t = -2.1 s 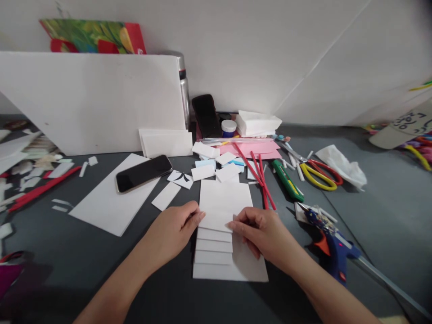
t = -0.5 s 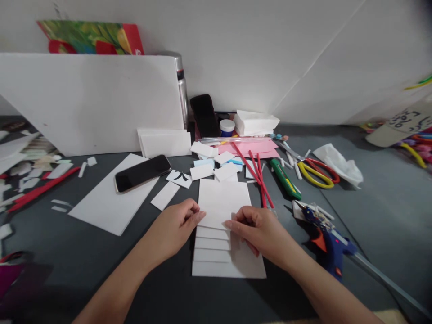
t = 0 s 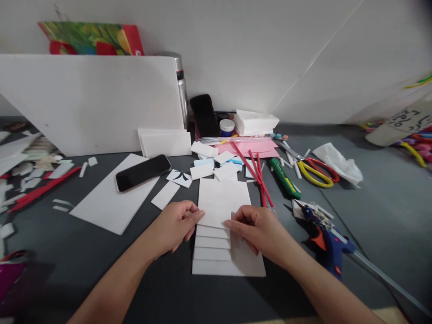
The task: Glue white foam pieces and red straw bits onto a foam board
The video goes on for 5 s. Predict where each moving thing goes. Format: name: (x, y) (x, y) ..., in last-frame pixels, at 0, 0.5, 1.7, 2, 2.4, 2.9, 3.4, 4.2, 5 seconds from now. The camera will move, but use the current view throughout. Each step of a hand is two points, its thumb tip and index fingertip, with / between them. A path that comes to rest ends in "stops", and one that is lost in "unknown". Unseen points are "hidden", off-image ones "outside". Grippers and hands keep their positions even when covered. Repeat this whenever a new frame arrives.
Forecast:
white foam board with steps: (227, 226) (227, 226) (227, 226) (226, 226) (219, 250) (223, 262) (224, 244) (215, 230) (217, 233)
long red straw: (261, 179) (261, 179) (261, 179) (261, 179) (261, 179) (261, 179) (261, 179) (261, 179) (270, 179)
left hand: (206, 209)/(200, 222) (210, 213)/(200, 221) (219, 219)/(195, 222) (214, 216)/(196, 221) (207, 229)/(192, 230) (214, 238)/(203, 225) (191, 202)/(179, 205) (179, 197)/(175, 195) (198, 194)/(197, 193)
right hand: (224, 220)/(237, 231) (225, 218)/(231, 215) (226, 221)/(229, 215) (226, 221)/(229, 216) (232, 219)/(239, 234) (247, 207)/(243, 206) (260, 208)/(264, 212) (258, 204)/(256, 204) (278, 194)/(274, 190)

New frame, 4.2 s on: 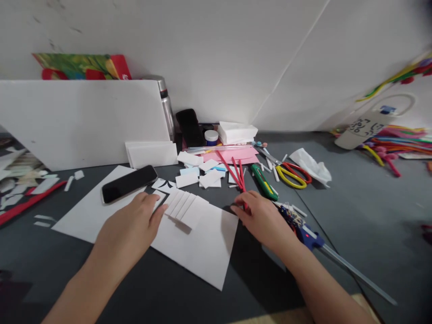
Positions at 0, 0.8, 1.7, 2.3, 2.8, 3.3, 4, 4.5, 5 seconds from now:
long red straw: (240, 183) (248, 182) (217, 249) (208, 250) (158, 241) (188, 267) (124, 240) (170, 191) (180, 196)
scissors with yellow and red handles: (285, 169) (285, 169) (285, 169) (285, 169) (285, 171) (292, 173) (262, 233) (262, 221) (261, 224)
left hand: (163, 204)/(160, 202) (178, 200)/(179, 199) (198, 203)/(201, 203) (194, 207)/(193, 211) (174, 198)/(181, 196) (215, 234)/(222, 238) (164, 234)/(186, 225) (204, 217)/(196, 238) (203, 223)/(193, 236)
right hand: (237, 206)/(236, 207) (255, 196)/(252, 192) (206, 250)/(210, 248) (218, 231)/(220, 244) (284, 175)/(284, 169) (285, 168)/(286, 163) (249, 236)/(253, 247) (247, 221)/(256, 230) (251, 227)/(254, 233)

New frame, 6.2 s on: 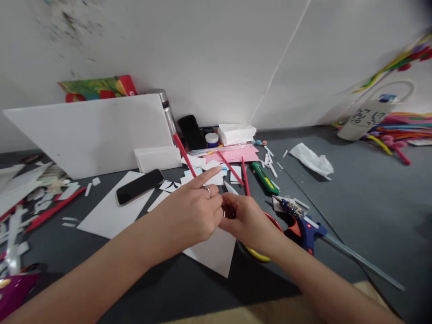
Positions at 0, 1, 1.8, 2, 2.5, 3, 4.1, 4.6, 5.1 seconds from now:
long red straw: (196, 178) (209, 170) (210, 169) (210, 169) (192, 167) (182, 197) (181, 229) (186, 226) (191, 229)
scissors with yellow and red handles: (256, 232) (256, 232) (256, 232) (256, 232) (256, 232) (256, 232) (249, 222) (253, 222) (250, 231)
left hand: (214, 205)/(210, 216) (212, 188)/(214, 192) (211, 189)/(213, 194) (211, 189)/(212, 194) (213, 186)/(210, 189) (205, 215)/(216, 206) (209, 217)/(211, 227) (207, 207)/(211, 217) (209, 208)/(214, 218)
right hand: (218, 217)/(218, 218) (217, 202)/(211, 204) (214, 201)/(210, 202) (214, 201)/(210, 202) (218, 202)/(216, 205) (226, 217)/(224, 219) (240, 218)/(241, 216) (263, 235)/(255, 214) unknown

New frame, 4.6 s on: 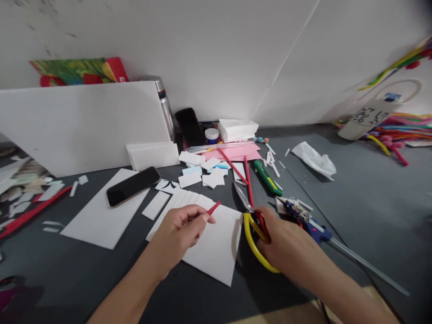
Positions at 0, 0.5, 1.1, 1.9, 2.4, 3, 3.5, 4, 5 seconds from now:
long red straw: (188, 234) (194, 239) (197, 258) (200, 278) (197, 292) (188, 263) (192, 256) (180, 235) (199, 262)
scissors with yellow and red handles: (257, 225) (256, 236) (256, 265) (263, 269) (278, 265) (253, 228) (257, 229) stops
short red straw bit: hidden hidden hidden hidden hidden hidden hidden (229, 174) (222, 213)
left hand: (211, 212)/(215, 223) (214, 214)/(220, 226) (227, 228)/(221, 241) (238, 234)/(235, 248) (241, 233)/(241, 247) (208, 205)/(213, 222) (211, 207)/(219, 218) (190, 194)/(200, 199) (223, 218)/(228, 222)

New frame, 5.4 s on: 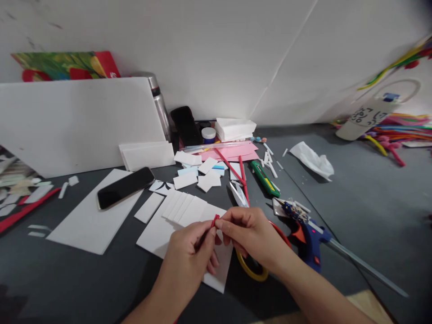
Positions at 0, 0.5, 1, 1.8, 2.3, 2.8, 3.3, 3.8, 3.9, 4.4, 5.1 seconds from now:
long red straw: (192, 268) (195, 273) (198, 273) (198, 271) (194, 267) (195, 260) (198, 254) (195, 247) (194, 247) (192, 252) (192, 260)
scissors with yellow and red handles: (252, 236) (252, 236) (252, 236) (252, 236) (252, 231) (255, 239) (279, 269) (246, 257) (245, 255) (243, 252) (244, 251)
short red straw bit: (217, 219) (215, 220) (224, 222) (227, 209) (221, 202) stops
left hand: (219, 229)/(224, 232) (224, 226)/(222, 245) (223, 227)/(226, 245) (218, 224)/(220, 238) (212, 220)/(217, 232) (210, 217)/(218, 229) (213, 222)/(222, 238) (209, 221)/(204, 243) (211, 221)/(205, 243) (213, 221)/(210, 237) (216, 221)/(212, 236)
right hand: (215, 220)/(219, 236) (216, 218)/(215, 218) (222, 210)/(223, 218) (229, 200)/(227, 207) (250, 219)/(246, 209) (263, 248)/(255, 220) (258, 295)/(251, 238) (223, 290)/(226, 229) (223, 288)/(225, 229) (219, 261)/(224, 232) (222, 257)/(232, 243)

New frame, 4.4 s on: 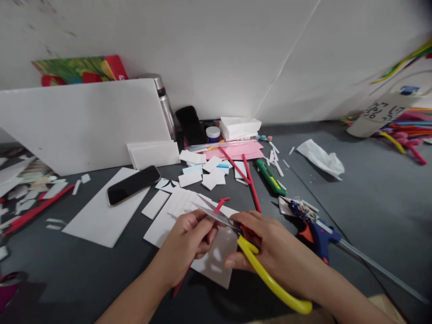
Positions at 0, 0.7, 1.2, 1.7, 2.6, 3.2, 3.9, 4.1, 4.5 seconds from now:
long red straw: (197, 248) (196, 256) (193, 247) (226, 162) (248, 173) stops
scissors with yellow and red handles: (247, 248) (248, 248) (263, 230) (263, 238) (261, 243) (259, 242) (253, 246) stops
short red straw bit: (225, 200) (225, 200) (225, 200) (225, 200) (228, 199) (199, 215) (153, 242) (162, 235) (169, 219)
short red straw bit: hidden hidden (223, 205) (223, 205) (224, 203) (197, 219) (157, 242) (166, 236) (174, 224)
left hand: (217, 218)/(214, 234) (220, 217)/(217, 233) (204, 206)/(213, 216) (232, 163)/(243, 161) (222, 202)/(223, 201) (222, 197)/(226, 205) (161, 243)/(155, 246) (169, 238)/(163, 241) (174, 222)/(170, 222)
right hand: (223, 257)/(228, 229) (226, 253)/(236, 240) (251, 220)/(259, 226) (265, 235)/(267, 238) (263, 237)/(265, 236) (261, 237)/(266, 239) (230, 247)/(228, 215) (230, 255)/(229, 223) (225, 244)/(230, 222)

